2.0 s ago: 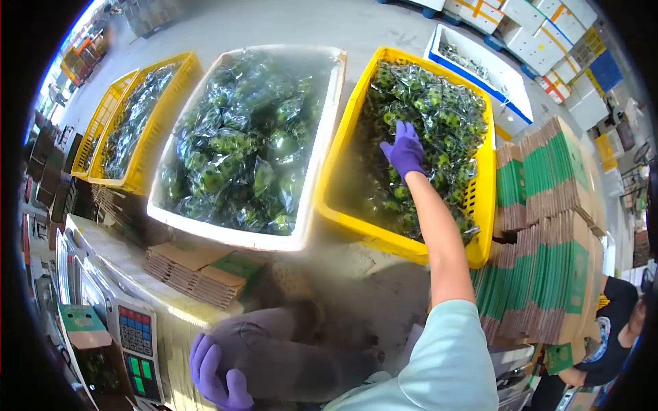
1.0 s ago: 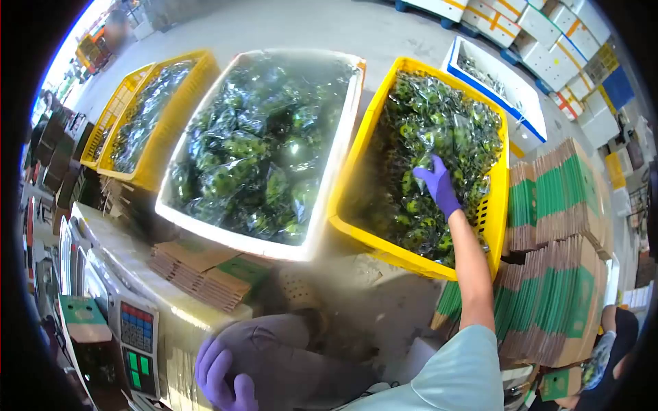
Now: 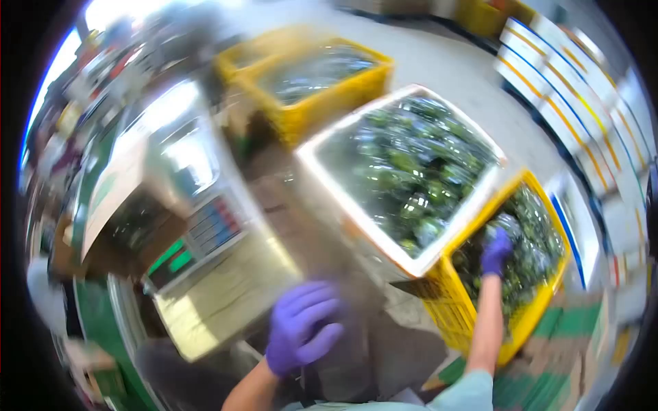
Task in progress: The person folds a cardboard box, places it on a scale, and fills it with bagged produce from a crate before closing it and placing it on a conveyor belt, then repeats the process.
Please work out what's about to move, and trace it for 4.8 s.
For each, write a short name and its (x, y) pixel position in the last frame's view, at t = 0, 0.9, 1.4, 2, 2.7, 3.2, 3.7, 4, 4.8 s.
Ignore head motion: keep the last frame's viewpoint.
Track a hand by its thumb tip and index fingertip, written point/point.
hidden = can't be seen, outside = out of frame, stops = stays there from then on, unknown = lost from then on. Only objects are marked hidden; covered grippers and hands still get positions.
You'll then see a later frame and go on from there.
bagged green produce: (504, 228) (143, 229) (140, 234) (133, 242) (476, 267) hidden hidden hidden hidden
bagged green produce: hidden hidden hidden hidden hidden hidden (510, 271) (502, 262) (446, 254)
left hand: (341, 326)/(340, 303) (283, 334)/(282, 308) (267, 361)/(256, 338) (271, 348)/(267, 336) (307, 337)/(300, 302) (355, 327)/(349, 303) (378, 322)/(367, 304) stops
right hand: (501, 231)/(499, 223) (161, 278)/(137, 236) (186, 235)/(177, 191) (133, 246)/(135, 243) (481, 272)/(488, 263) (482, 254)/(483, 252) (507, 269)/(509, 267) (495, 264)/(511, 264) (460, 259)/(464, 252)

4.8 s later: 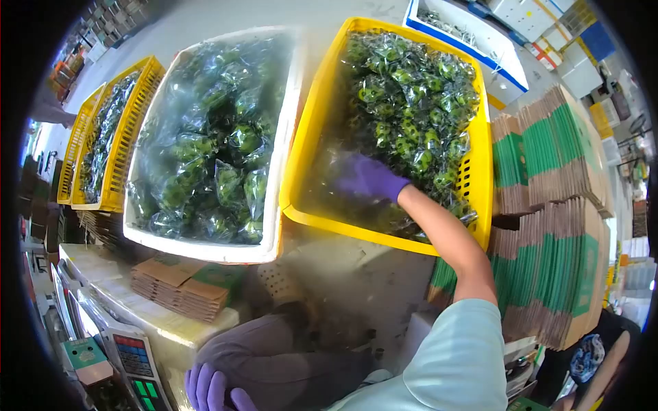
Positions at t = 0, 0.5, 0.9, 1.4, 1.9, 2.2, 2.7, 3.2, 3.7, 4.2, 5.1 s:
brown and green cardboard box: (97, 377) (97, 377) (97, 377) (97, 377) (97, 377) (97, 377) (97, 377) (97, 377) (102, 380) (103, 366) outside
bagged green produce: hidden (432, 140) (415, 144) (108, 358) outside outside outside outside (124, 366) (124, 349) (146, 410)
left hand: (236, 387)/(217, 372) (232, 387)/(215, 373) (231, 391)/(211, 373) (211, 408)/(194, 400) outside stops
right hand: (339, 176)/(345, 160) (409, 135)/(421, 130) (407, 138)/(411, 138) (122, 321)/(116, 308) (113, 409)/(112, 404) (125, 409)/(115, 403) (116, 400)/(108, 394) (82, 374)/(76, 356) (65, 349)/(69, 347) (66, 330)/(63, 309) unknown

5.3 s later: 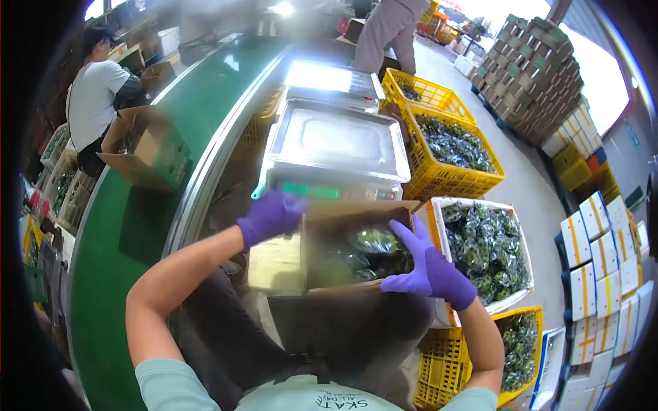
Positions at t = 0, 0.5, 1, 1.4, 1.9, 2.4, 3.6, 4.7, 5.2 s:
brown and green cardboard box: (358, 247) (363, 249) (364, 256) (372, 252) (367, 256) (358, 253) (129, 191) hidden hidden
brown and green cardboard box: hidden hidden hidden hidden hidden hidden hidden (428, 252) (492, 203)
bagged green produce: (376, 242) (368, 250) (367, 261) (384, 263) hidden hidden hidden hidden hidden
left hand: (300, 215)/(295, 211) (347, 270)/(337, 255) (352, 270)/(335, 253) (350, 259)/(349, 236) (382, 263)/(401, 208) (369, 302)/(386, 234) (271, 308)/(275, 237) (373, 258)/(384, 232) (389, 236)/(394, 178)
right hand: (381, 289)/(397, 223) (374, 262)/(380, 239) (379, 273)/(377, 250) (435, 235)/(444, 225) (403, 290)/(397, 269) (385, 250)/(402, 215) (224, 207)/(218, 197) (439, 257)/(438, 256) (523, 267)/(517, 256)

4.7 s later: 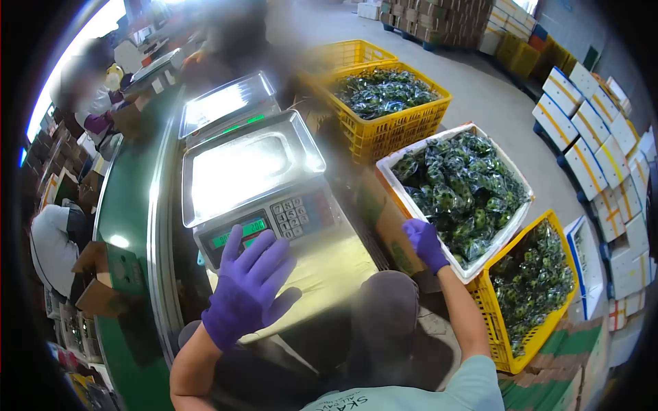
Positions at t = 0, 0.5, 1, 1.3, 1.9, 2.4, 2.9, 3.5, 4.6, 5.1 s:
brown and green cardboard box: (391, 226) (421, 151) (271, 275) (290, 290) (267, 323) (275, 302) (294, 305) (328, 282) (428, 166) (440, 176)
left hand: (293, 293)/(287, 262) (283, 273)/(255, 205) (227, 336)/(220, 325) (270, 372)/(264, 316) (204, 311)/(191, 265) (272, 287)/(262, 237) (285, 340)/(268, 235) (297, 339)/(289, 236) (421, 130)/(415, 137) (428, 150)/(416, 146)
right hand: (405, 227)/(404, 225) (500, 214)/(487, 201) (381, 222)/(388, 178) (349, 234)/(373, 188) (364, 296)/(381, 268) (298, 314)/(320, 280) (285, 321)/(285, 292) (377, 230)/(393, 152) (462, 178)/(457, 175) (480, 177)/(484, 176)

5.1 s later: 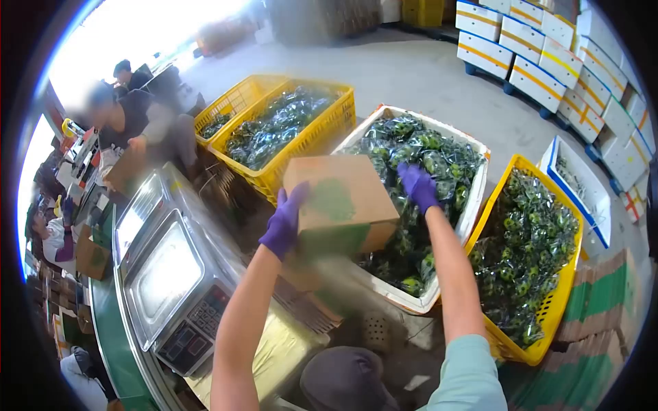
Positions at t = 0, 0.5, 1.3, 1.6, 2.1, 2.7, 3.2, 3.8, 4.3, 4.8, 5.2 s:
brown and green cardboard box: (337, 206) (353, 206) (285, 222) (299, 223) (311, 225) (309, 235) (181, 271) (102, 283) (109, 287) (121, 271) (126, 275)
bagged green produce: (409, 173) (363, 190) (259, 229) (286, 221) hidden hidden hidden hidden hidden hidden hidden
bagged green produce: hidden hidden hidden hidden (398, 205) (280, 193) (131, 276) hidden hidden hidden hidden
left hand: (302, 189)/(299, 183) (312, 193)/(307, 183) (234, 266)/(262, 252) (233, 262)/(259, 248) (246, 264)/(273, 246) (243, 273)/(272, 251) (181, 323)/(206, 278) (105, 341)/(110, 318) (77, 301)/(66, 276) (86, 284)/(77, 262) (95, 299)/(75, 285)
right hand: (400, 172)/(407, 166) (384, 188)/(385, 180) (362, 216)/(390, 191) (378, 225)/(390, 192) (389, 220)/(396, 213) (317, 238)/(299, 220) outside/(112, 367) (105, 277)/(94, 273) (116, 288)/(107, 281) (131, 276)/(121, 266) (127, 294)/(100, 278)

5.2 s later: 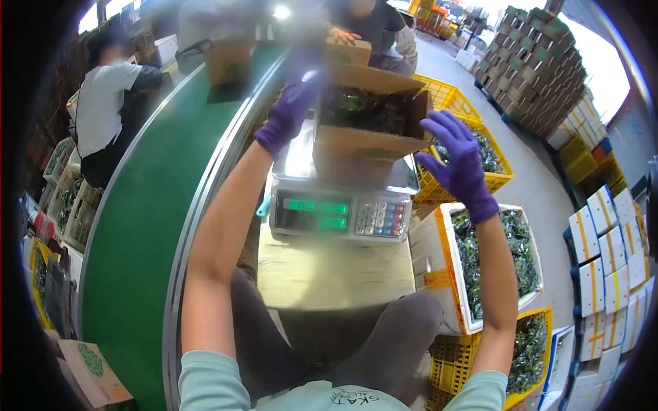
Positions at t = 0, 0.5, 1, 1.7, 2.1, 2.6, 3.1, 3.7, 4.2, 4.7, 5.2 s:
bagged green produce: hidden hidden (395, 114) (511, 196) (529, 324) (538, 306) (518, 278) hidden hidden hidden hidden
left hand: (322, 98)/(319, 64) (265, 90)/(265, 79) (295, 115)/(290, 90) (281, 108)/(283, 88) (297, 122)/(295, 103) (262, 114)/(270, 100) (267, 122)/(269, 107) (328, 138)/(322, 102) (316, 139)/(313, 104) (270, 128)/(263, 96) (282, 132)/(268, 107)
right hand: (421, 156)/(426, 123) (447, 184)/(457, 156) (416, 131)/(421, 112) (538, 210)/(536, 218) (542, 324)/(541, 332) (549, 315)/(544, 322) (519, 285)/(521, 283) (381, 125)/(392, 114) (547, 184)/(544, 184) (496, 358)/(502, 357) (474, 361)/(481, 359)

